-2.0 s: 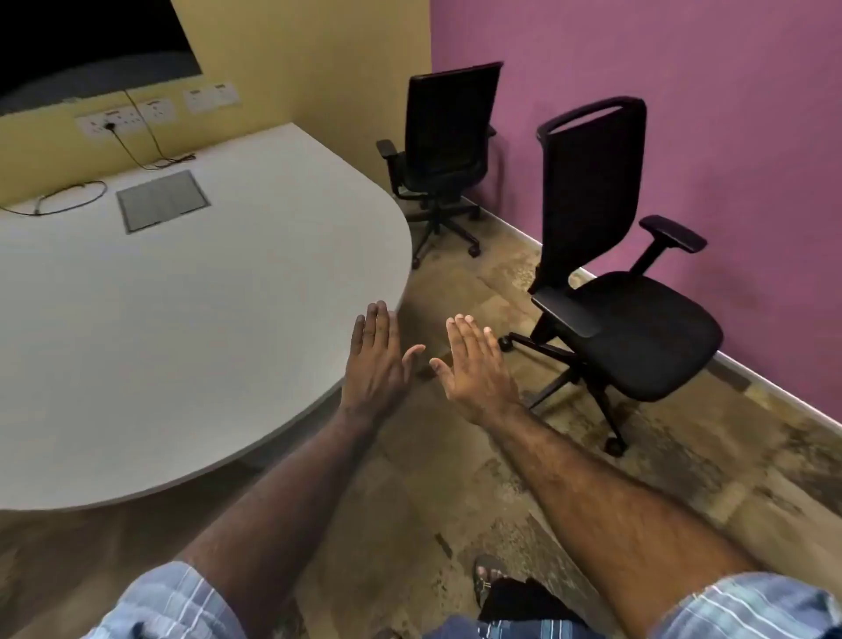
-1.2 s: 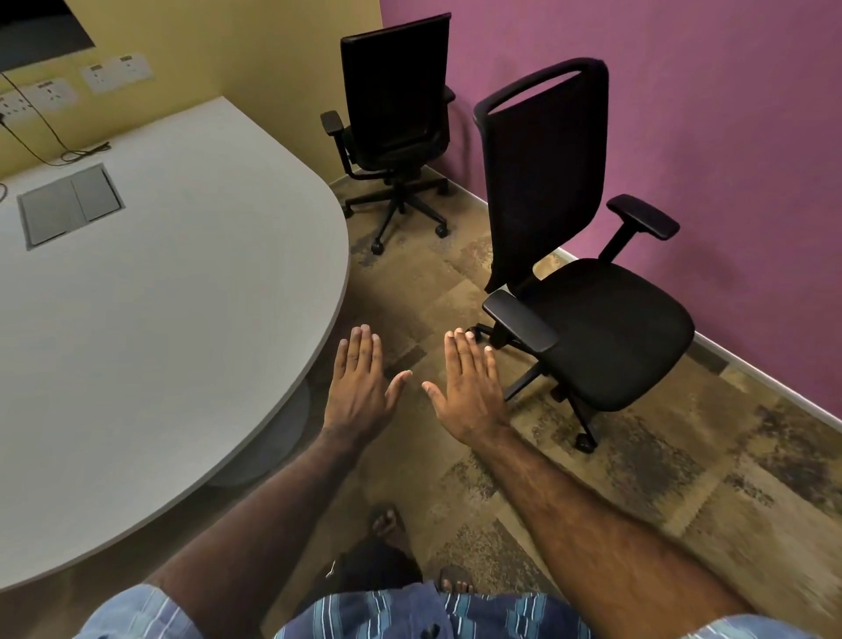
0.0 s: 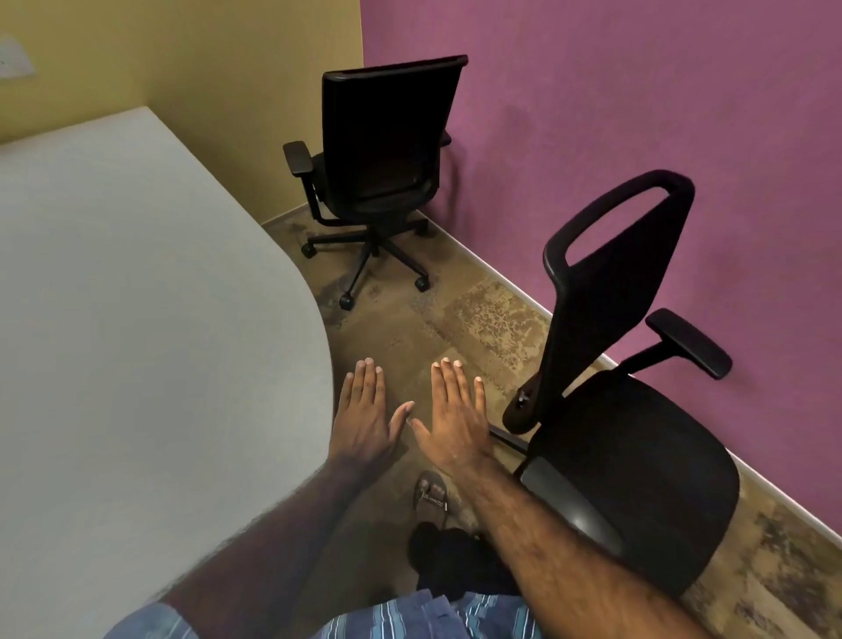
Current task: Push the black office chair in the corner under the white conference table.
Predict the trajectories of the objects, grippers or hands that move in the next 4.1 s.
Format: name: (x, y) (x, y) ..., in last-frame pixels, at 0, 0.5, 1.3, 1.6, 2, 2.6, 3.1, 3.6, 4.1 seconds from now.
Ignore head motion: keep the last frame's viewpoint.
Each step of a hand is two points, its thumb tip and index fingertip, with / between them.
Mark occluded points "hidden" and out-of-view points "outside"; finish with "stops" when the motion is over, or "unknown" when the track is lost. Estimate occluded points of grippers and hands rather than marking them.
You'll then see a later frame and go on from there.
left hand: (409, 404)/(378, 367) (424, 289)/(396, 268) (448, 232)/(434, 220) (440, 209)/(429, 200) (432, 170)/(420, 164) (457, 100)/(457, 71) (408, 46)/(390, 26) (370, 51)/(344, 57) (364, 56)/(344, 76)
right hand: (409, 414)/(441, 359) (420, 304)/(451, 262) (428, 262)/(462, 243) (430, 230)/(464, 216) (434, 176)/(464, 163) (465, 55)/(481, 45) (439, 32)/(445, 23) (419, 48)/(423, 39) (411, 58)/(412, 65)

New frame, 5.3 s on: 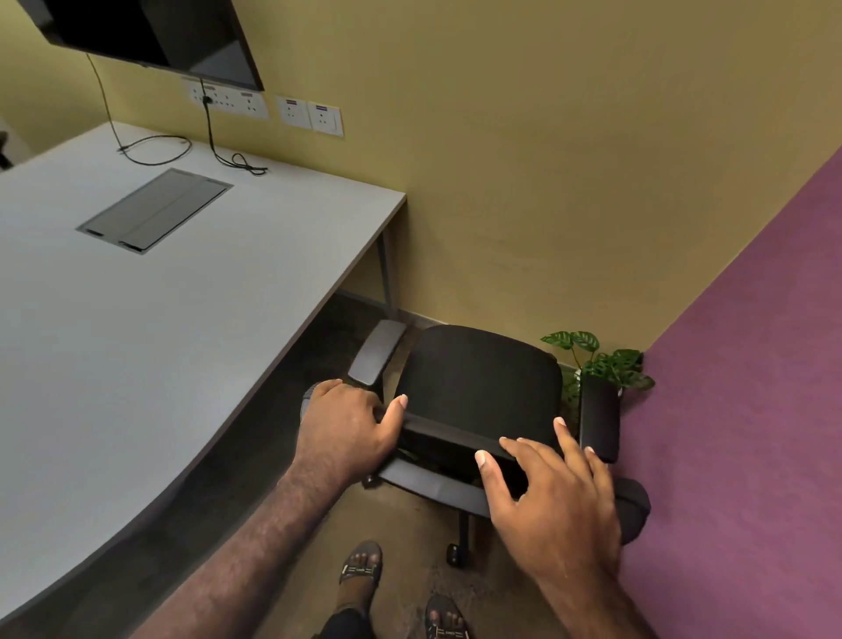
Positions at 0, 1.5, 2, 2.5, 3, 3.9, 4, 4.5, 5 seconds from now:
black office chair: (474, 435) (418, 359) (409, 339) (392, 325) (385, 319) (373, 313) (372, 311) (370, 301) (370, 297)
left hand: (404, 392)/(379, 431) (415, 326)/(391, 335) (433, 295)/(411, 312) (419, 267)/(396, 289) (390, 253)/(373, 280) (359, 230)/(347, 257) (357, 227)/(345, 255) (354, 215)/(348, 244) (356, 211)/(350, 239)
right hand: (485, 460)/(505, 449) (468, 289)/(464, 291) (471, 254)/(463, 258) (448, 227)/(441, 235) (414, 212)/(413, 219) (384, 190)/(388, 199) (381, 187)/(386, 197) (374, 177)/(380, 187) (373, 171)/(378, 181)

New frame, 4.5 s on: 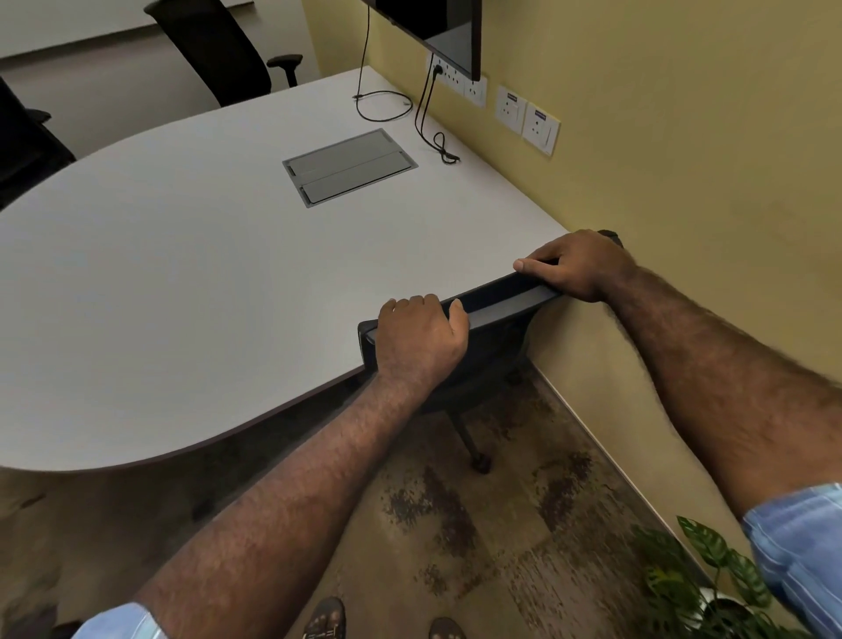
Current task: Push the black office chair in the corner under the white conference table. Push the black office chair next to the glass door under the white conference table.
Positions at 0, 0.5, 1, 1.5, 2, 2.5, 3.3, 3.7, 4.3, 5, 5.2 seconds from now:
left hand: (452, 304)/(430, 331) (460, 297)/(437, 326) (452, 305)/(432, 313) (405, 384)/(381, 340) (233, 487)/(198, 443) outside outside unknown
right hand: (513, 259)/(523, 267) (519, 248)/(528, 256) (535, 241)/(544, 262) (476, 292)/(475, 277) (274, 414)/(282, 365) outside outside outside outside outside outside

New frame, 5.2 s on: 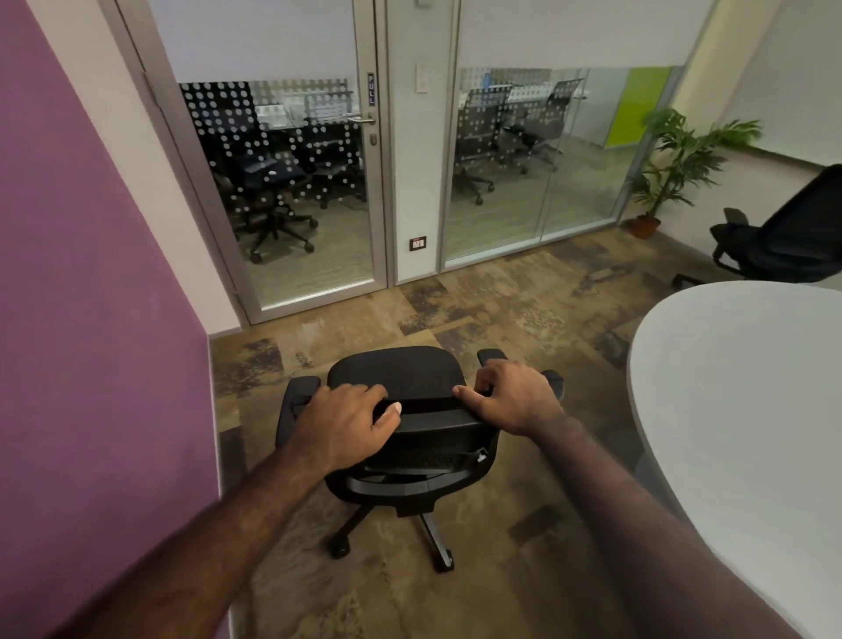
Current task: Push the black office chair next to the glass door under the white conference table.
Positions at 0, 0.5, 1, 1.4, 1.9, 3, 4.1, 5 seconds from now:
black office chair: (410, 435) (435, 453) (480, 483) (521, 509) (574, 542) (663, 562) (672, 553) (717, 620)
left hand: (395, 400)/(381, 396) (414, 418)/(406, 405) (455, 442)/(453, 425) (504, 460)/(505, 447) (577, 475)/(577, 465) (727, 451)/(713, 451) (752, 442)/(706, 448) (602, 332)/(603, 318)
right hand: (453, 387)/(483, 403) (478, 413)/(509, 439) (525, 455)/(549, 492) (579, 497)/(599, 543) (657, 539)/(671, 592) (817, 522)/(818, 554) (834, 519)/(825, 564) (642, 321)/(666, 326)

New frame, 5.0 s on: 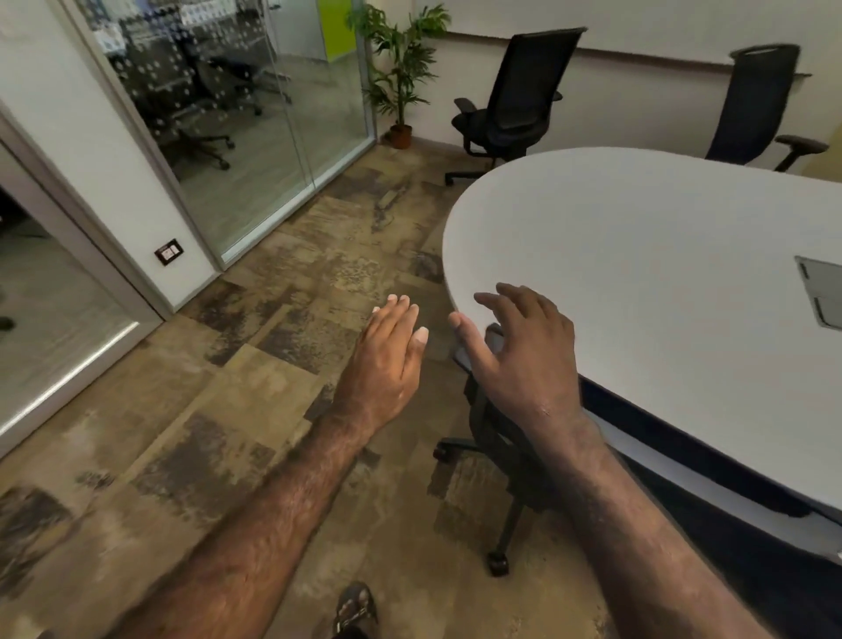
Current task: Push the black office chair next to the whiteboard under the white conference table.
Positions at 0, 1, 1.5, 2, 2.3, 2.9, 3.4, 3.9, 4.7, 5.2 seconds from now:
left hand: (419, 330)/(412, 305) (308, 210)/(300, 201) (332, 139)/(325, 133) (349, 108)/(347, 106) (360, 89)/(359, 88) (419, 64)/(420, 65) (469, 53)/(472, 52) (521, 38)/(526, 41) (605, 40)/(610, 44) (654, 32)/(658, 37)
right hand: (456, 313)/(478, 294) (331, 165)/(361, 166) (363, 128)/(389, 131) (368, 100)/(393, 105) (379, 91)/(402, 91) (431, 73)/(453, 78) (474, 59)/(495, 63) (521, 47)/(542, 48) (601, 54)/(622, 57) (646, 47)/(668, 51)

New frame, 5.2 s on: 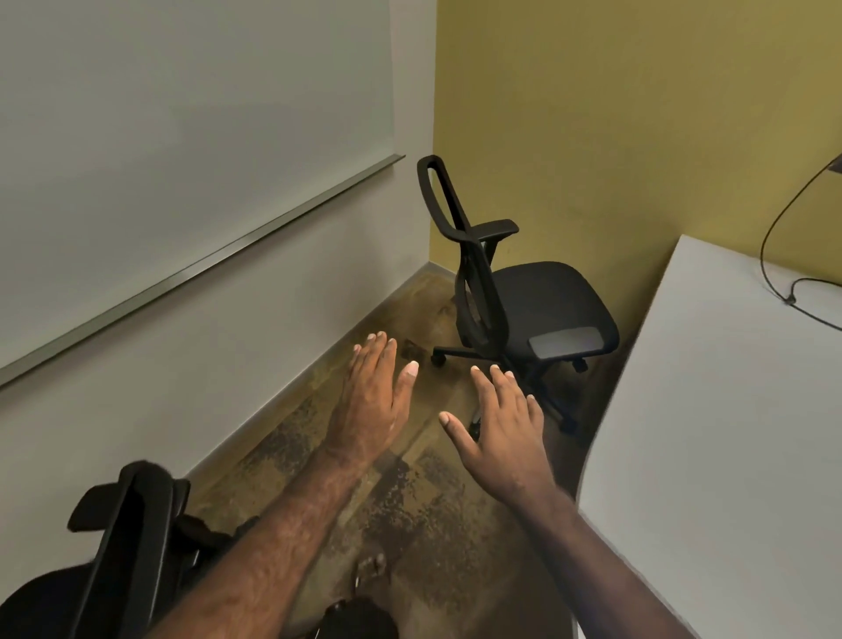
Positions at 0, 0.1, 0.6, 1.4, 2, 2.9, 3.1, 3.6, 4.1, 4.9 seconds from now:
black office chair: (507, 303) (507, 303) (507, 303) (507, 303) (492, 279) (505, 288) (512, 295) (535, 309) (563, 313) (601, 307)
left hand: (410, 364)/(391, 339) (409, 339)/(393, 315) (390, 232)/(382, 221) (428, 161)/(427, 149) (453, 174)/(463, 170) (452, 194)/(448, 206) (457, 197)/(454, 210) (494, 200)/(485, 211) (540, 195)/(537, 210) (609, 205)/(598, 220)
right hand: (445, 410)/(475, 366) (440, 379)/(471, 340) (417, 251)/(451, 232) (422, 177)/(453, 167) (422, 179)/(459, 183) (426, 193)/(471, 216) (433, 196)/(478, 221) (499, 208)/(504, 241) (525, 204)/(539, 238) (588, 217)/(599, 245)

